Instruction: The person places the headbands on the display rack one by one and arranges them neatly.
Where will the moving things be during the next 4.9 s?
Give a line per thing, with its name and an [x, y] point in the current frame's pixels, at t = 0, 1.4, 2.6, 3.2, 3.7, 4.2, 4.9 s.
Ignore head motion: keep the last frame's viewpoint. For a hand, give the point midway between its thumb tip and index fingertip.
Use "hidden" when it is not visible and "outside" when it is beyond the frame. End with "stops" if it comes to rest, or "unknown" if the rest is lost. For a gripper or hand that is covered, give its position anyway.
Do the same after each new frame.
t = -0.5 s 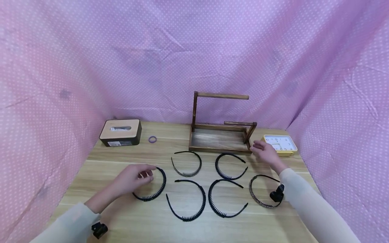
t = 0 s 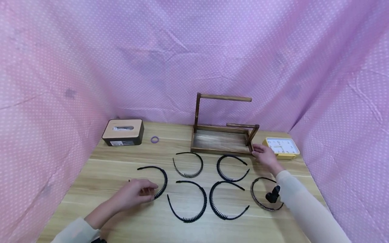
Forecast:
dark navy toothed headband: [152, 184] [154, 178] [224, 128] [244, 129] [252, 133] stops
left hand: [153, 195] [152, 193] [222, 133] [246, 128] [255, 132] [254, 133] [241, 135]

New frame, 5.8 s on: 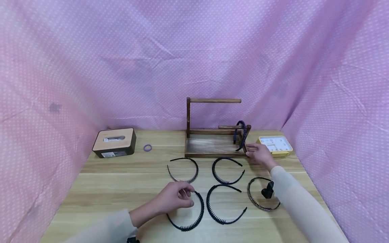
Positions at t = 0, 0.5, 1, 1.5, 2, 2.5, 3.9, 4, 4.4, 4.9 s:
dark navy toothed headband: [187, 212] [187, 212] [187, 212] [187, 212] [186, 207] [185, 208] [196, 151] [197, 147] [209, 131] [220, 127]
left hand: [192, 200] [190, 223] [188, 232] [188, 233] [189, 233] [186, 232] [193, 166] [195, 160] [207, 140] [221, 129]

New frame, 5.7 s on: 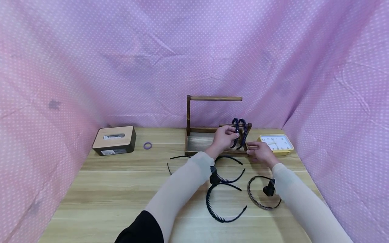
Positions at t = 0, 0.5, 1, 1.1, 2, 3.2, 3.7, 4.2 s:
black headband with pale beads: [181, 166] [181, 166] [181, 166] [181, 166] [181, 166] [181, 166] [183, 176] [181, 177]
left hand: [237, 133] [239, 133] [239, 133] [238, 133] [196, 159] [185, 182] [184, 184] [185, 185]

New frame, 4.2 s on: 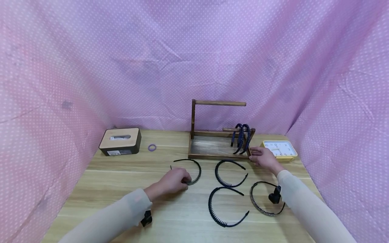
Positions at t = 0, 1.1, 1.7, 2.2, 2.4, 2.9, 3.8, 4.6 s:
black headband with pale beads: [188, 173] [194, 167] [208, 134] [221, 130] [226, 131] [233, 136] stops
left hand: [188, 187] [190, 180] [206, 145] [221, 136] [227, 137] [234, 139] [235, 141] [218, 144]

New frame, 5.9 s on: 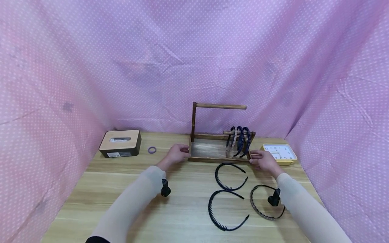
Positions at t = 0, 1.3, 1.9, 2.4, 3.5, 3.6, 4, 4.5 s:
black headband with pink beads: [266, 202] [266, 202] [266, 202] [265, 202] [268, 183] [269, 182] [275, 162] [280, 127]
right hand: [250, 157] [268, 201] [262, 213] [261, 218] [273, 196] [275, 192] [285, 171] [288, 135]

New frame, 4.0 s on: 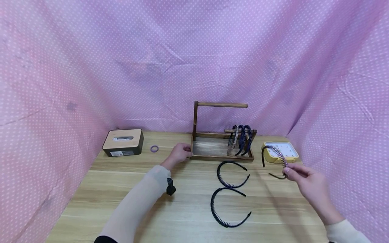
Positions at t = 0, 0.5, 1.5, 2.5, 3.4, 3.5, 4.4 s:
black headband with pink beads: [277, 159] [281, 125] [251, 106] [216, 110] [202, 112] stops
right hand: [286, 168] [289, 133] [254, 109] [216, 111] [201, 113] stops

